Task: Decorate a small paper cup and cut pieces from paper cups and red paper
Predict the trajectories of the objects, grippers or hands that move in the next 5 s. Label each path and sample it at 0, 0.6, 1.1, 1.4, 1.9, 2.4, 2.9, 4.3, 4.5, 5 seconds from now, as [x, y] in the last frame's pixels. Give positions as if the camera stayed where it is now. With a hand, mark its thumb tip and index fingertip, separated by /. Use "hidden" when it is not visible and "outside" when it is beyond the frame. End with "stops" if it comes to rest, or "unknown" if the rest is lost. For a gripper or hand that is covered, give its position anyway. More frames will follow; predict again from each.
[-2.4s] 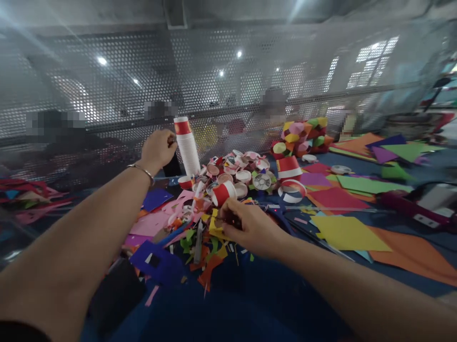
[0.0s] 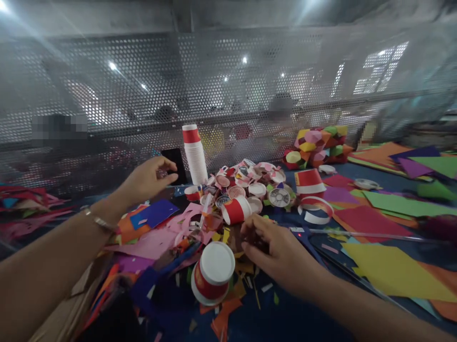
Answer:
red and white paper cup: [213, 274] [213, 274] [213, 274] [213, 274] [219, 269] [222, 274] [221, 271] [217, 283] [217, 283] [214, 272]
small metal snips: [253, 243] [255, 244] [254, 245] [254, 241] [251, 241] [239, 234] [242, 238] [237, 247] stops
left hand: [178, 180]/[178, 176] [175, 173]/[173, 165] [171, 181]/[174, 182] [192, 231]/[188, 222] [231, 295]/[219, 252] [223, 307]/[206, 266] [214, 285]/[215, 257] [210, 299]/[215, 264] [203, 292]/[213, 266] [202, 285]/[200, 251]
right hand: [246, 246]/[244, 243] [245, 249]/[242, 247] [246, 248]/[243, 245] [246, 246]/[243, 241] [247, 250]/[243, 243] [239, 248]/[241, 241] [237, 254]/[238, 241] [231, 259]/[232, 251] [231, 259]/[233, 249] [233, 260]/[235, 250]

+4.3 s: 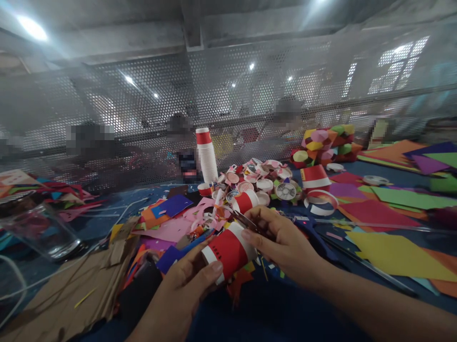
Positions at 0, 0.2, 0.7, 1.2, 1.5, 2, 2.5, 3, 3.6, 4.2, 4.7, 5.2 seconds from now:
red and white paper cup: [230, 252] [230, 252] [227, 244] [221, 232] [211, 225] [213, 225] [212, 222] [220, 226] [227, 233] [227, 231] stops
small metal snips: [246, 222] [247, 221] [246, 220] [249, 222] [234, 242] [230, 261] [231, 259] [235, 260] [238, 271] hidden hidden hidden
left hand: [225, 255]/[228, 236] [220, 251]/[227, 238] [219, 248]/[215, 227] [216, 243]/[205, 225] [211, 242]/[195, 223] [213, 246]/[197, 224] [216, 248]/[196, 228] [226, 255]/[204, 237] [233, 264]/[211, 246] [221, 253]/[211, 246] [223, 253]/[210, 245] [222, 252]/[208, 242]
right hand: [241, 230]/[242, 227] [241, 231]/[243, 225] [243, 231]/[245, 225] [242, 230]/[247, 228] [229, 247]/[235, 247] [224, 247]/[236, 267] [225, 245]/[241, 271] [226, 244]/[241, 269] [227, 245]/[238, 270] [226, 247]/[243, 270] [226, 251]/[240, 273] [226, 250]/[240, 274]

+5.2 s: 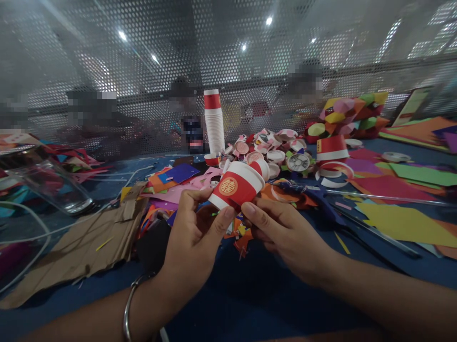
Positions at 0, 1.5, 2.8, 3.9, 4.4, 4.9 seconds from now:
left hand: [233, 205]/[217, 197] [239, 213]/[222, 196] [240, 213]/[226, 180] [242, 216]/[229, 183] [236, 200]/[229, 182] [242, 215]/[228, 182]

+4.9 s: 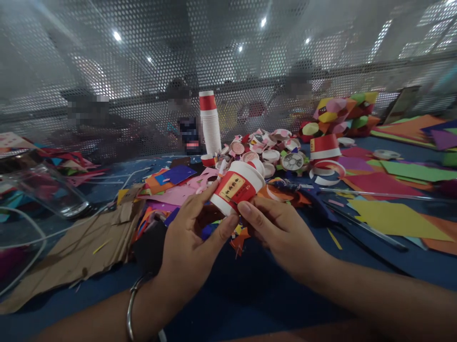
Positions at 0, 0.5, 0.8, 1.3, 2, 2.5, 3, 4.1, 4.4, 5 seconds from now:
left hand: [236, 214]/[222, 183] [230, 204]/[224, 187] [234, 209]/[228, 188] [233, 211]/[226, 183] [223, 198]/[225, 186] [227, 201]/[222, 181] [226, 200]/[217, 178] [229, 205]/[212, 176] [231, 208]/[217, 178] [228, 204]/[214, 195]
right hand: [237, 203]/[245, 227] [236, 203]/[250, 228] [236, 203]/[252, 230] [236, 203]/[253, 229] [236, 201]/[243, 224] [234, 204]/[251, 229] [234, 202]/[248, 225] [235, 200]/[239, 221] [237, 200]/[245, 226] [235, 201]/[249, 227]

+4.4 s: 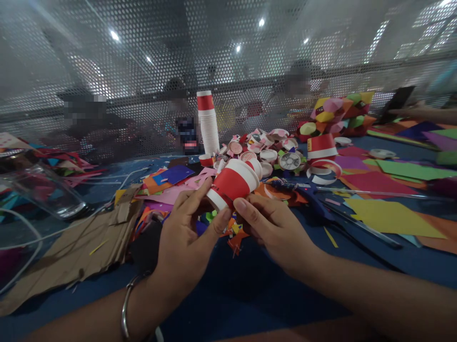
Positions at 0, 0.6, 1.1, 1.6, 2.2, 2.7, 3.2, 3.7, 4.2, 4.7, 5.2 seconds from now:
left hand: [228, 208]/[214, 178] [225, 204]/[212, 195] [226, 208]/[209, 195] [226, 210]/[208, 196] [226, 208]/[207, 191] [225, 203]/[210, 192] [226, 206]/[209, 200] [230, 212]/[210, 198] [229, 210]/[211, 198] stops

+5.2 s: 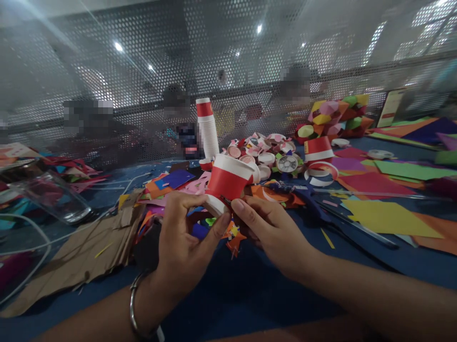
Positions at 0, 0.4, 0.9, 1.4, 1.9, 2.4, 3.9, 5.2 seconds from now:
red and white paper cup: [228, 182] [228, 187] [227, 188] [228, 189] [230, 189] [227, 191] [226, 191] [225, 206]
left hand: [225, 218]/[211, 203] [224, 216]/[210, 201] [226, 217]/[212, 205] [227, 218]/[212, 202] [218, 205]/[210, 194] [219, 208]/[209, 196] [220, 208]/[206, 200] [224, 216]/[219, 193]
right hand: [230, 199]/[241, 224] [230, 200]/[238, 224] [229, 200]/[241, 226] [230, 199]/[243, 225] [228, 205]/[246, 228] [227, 209]/[243, 229] [227, 207]/[243, 228] [225, 206]/[229, 216]

